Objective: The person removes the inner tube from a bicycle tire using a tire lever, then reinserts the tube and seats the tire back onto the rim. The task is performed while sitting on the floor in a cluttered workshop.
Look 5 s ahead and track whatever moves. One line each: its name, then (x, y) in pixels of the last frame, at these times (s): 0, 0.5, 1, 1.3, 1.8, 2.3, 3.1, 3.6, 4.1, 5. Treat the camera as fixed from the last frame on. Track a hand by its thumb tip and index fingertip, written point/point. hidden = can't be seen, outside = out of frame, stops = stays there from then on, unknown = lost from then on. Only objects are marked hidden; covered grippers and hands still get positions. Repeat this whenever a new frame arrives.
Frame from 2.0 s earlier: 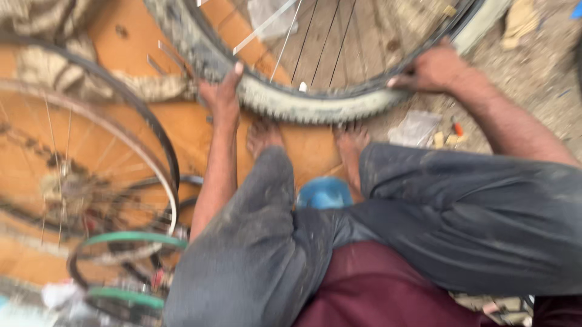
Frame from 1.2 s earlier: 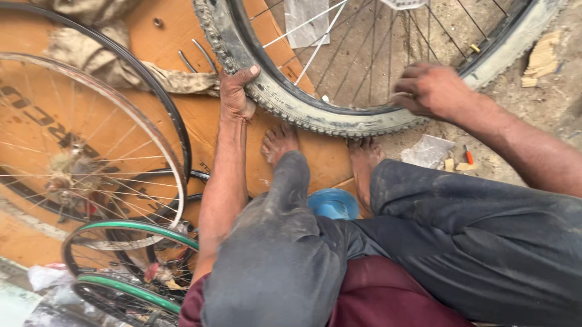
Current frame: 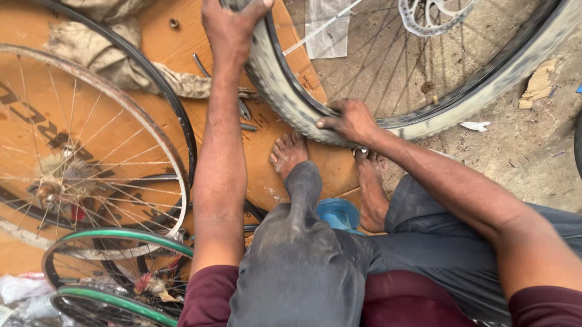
bicycle wheel with knobby tire: (405, 44) (407, 40) (409, 35) (409, 29) (413, 24) (414, 26) (413, 33) (409, 16) (416, 32) (420, 26)
left hand: (268, 6)/outside (290, 86)/(277, 74) (273, 55)/(246, 44) (280, 80)/(279, 73) (255, 24)/(221, 4) (269, 60)/(260, 34) (265, 8)/outside (280, 49)/(248, 36) (275, 33)/(229, 10) (273, 54)/(249, 34)
right hand: (316, 123)/(327, 105) (290, 81)/(291, 59) (303, 92)/(312, 82) (287, 81)/(304, 73) (300, 84)/(304, 74) (286, 83)/(295, 83) (284, 81)/(288, 56) (290, 77)/(288, 74) (277, 85)/(283, 64) (276, 82)/(283, 67)

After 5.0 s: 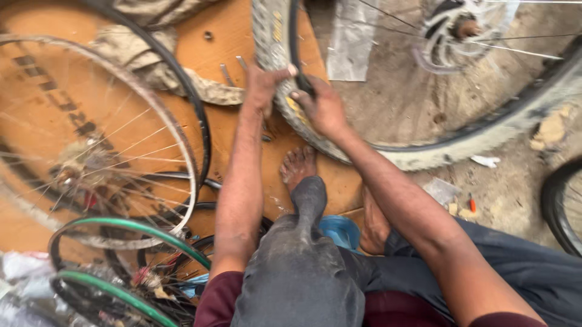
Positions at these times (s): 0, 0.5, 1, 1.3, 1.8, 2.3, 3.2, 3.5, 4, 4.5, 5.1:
bicycle wheel with knobby tire: (432, 59) (398, 65) (430, 63) (410, 72) (422, 65) (414, 71) (403, 98) (399, 92) (398, 80) (400, 73) (421, 75)
left hand: (292, 69)/(271, 49) (295, 78)/(279, 62) (290, 74)/(288, 50) (277, 40)/(252, 13) (288, 78)/(276, 55) (283, 67)/(269, 45) (297, 68)/(273, 48) (284, 68)/(260, 39) (301, 77)/(245, 69) (283, 100)/(260, 77) (307, 74)/(264, 59)
right hand: (292, 95)/(300, 82) (306, 98)/(315, 88) (299, 85)/(305, 76) (307, 103)/(308, 87) (299, 95)/(301, 96) (291, 99)/(299, 85) (305, 92)/(305, 77) (325, 196)/(322, 178) (346, 156)/(348, 147) (344, 196)/(349, 190) (353, 95)/(338, 90)

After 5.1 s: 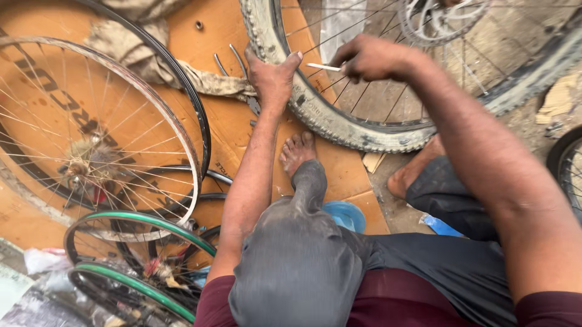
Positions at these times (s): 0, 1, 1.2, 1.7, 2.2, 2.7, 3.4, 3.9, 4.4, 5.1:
bicycle wheel with knobby tire: (418, 50) (416, 54) (419, 55) (418, 65) (419, 62) (412, 61) (399, 67) (402, 65) (399, 60) (406, 57)
metal tire lever: (326, 67) (317, 80) (309, 99) (293, 99) (334, 93) (331, 97) (306, 107) (337, 103) (334, 103) (328, 128)
left hand: (300, 55)/(258, 43) (305, 64)/(263, 48) (303, 63)/(262, 51) (285, 54)/(268, 50) (295, 57)/(267, 44) (297, 57)/(275, 48) (283, 53)/(253, 60) (288, 57)/(256, 51) (290, 57)/(256, 53) (292, 58)/(260, 58)
right hand: (348, 74)/(333, 71) (324, 90)/(324, 91) (310, 107)/(312, 115) (285, 114)/(280, 118) (350, 102)/(346, 96) (343, 107)/(347, 114) (310, 128)/(311, 123) (351, 109)/(340, 103) (348, 108)/(340, 108) (328, 147)/(328, 143)

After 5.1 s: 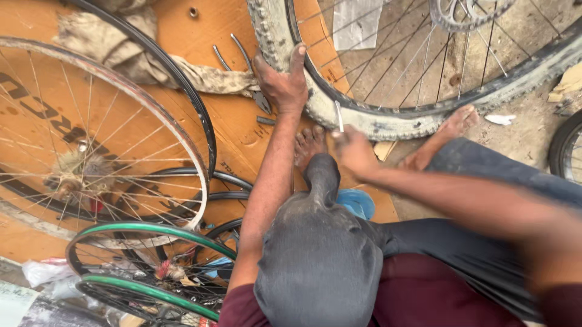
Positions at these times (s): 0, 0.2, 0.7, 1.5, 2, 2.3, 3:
bicycle wheel with knobby tire: (427, 44) (431, 52) (420, 55) (430, 57) (437, 0) outside outside
metal tire lever: (339, 118) (326, 139) (375, 107) (360, 131) (356, 91) (408, 34) (322, 99)
left hand: (304, 50)/(265, 49) (302, 51)/(276, 62) (300, 42)/(266, 37) (305, 47)/(259, 40) (325, 62)/(297, 41) outside/(541, 83) outside
right hand: (339, 137)/(338, 133) (327, 141)/(326, 142) (392, 110)/(385, 105) (355, 137)/(352, 144) (360, 128)/(356, 136) (368, 147)/(365, 143) (547, 184)/outside

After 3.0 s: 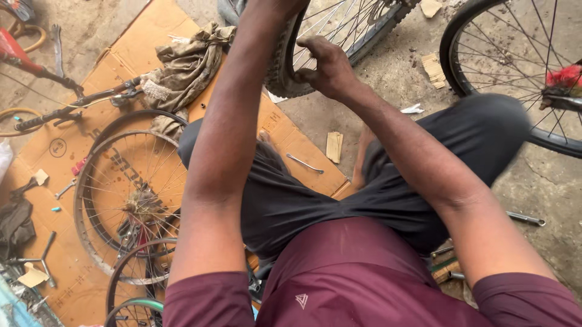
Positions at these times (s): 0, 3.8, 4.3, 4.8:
bicycle wheel with knobby tire: (332, 27) outside (293, 5) (282, 17)
left hand: (305, 12)/outside outside unknown

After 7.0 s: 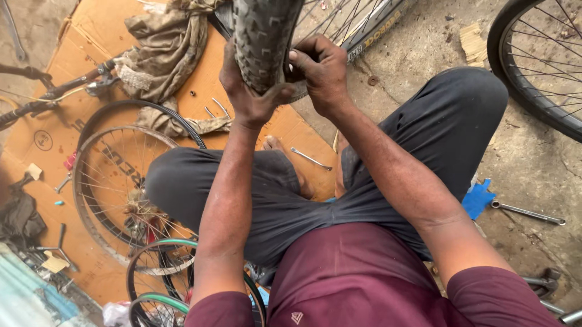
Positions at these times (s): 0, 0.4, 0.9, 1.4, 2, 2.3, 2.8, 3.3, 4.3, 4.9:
bicycle wheel with knobby tire: (309, 32) (309, 30) (305, 34) (307, 35) (307, 30) (310, 31) (311, 34) (316, 36) (307, 34) (331, 52)
left hand: (294, 85)/(253, 39) (289, 82)/(255, 47) (288, 80)/(252, 38) (291, 81)/(257, 39) (294, 83)/(260, 41) (294, 84)/(258, 42) (295, 85)/(259, 44) (296, 87)/(260, 45) (295, 85)/(243, 43) (297, 111)/(294, 49)
right hand: (293, 54)/(295, 55) (304, 58)/(300, 50) (315, 53)/(309, 46) (315, 47)/(311, 44) (308, 47)/(307, 50) (306, 49)/(306, 54) (305, 52)/(304, 58) (306, 53)/(299, 53) (462, 138)/(461, 133) unknown

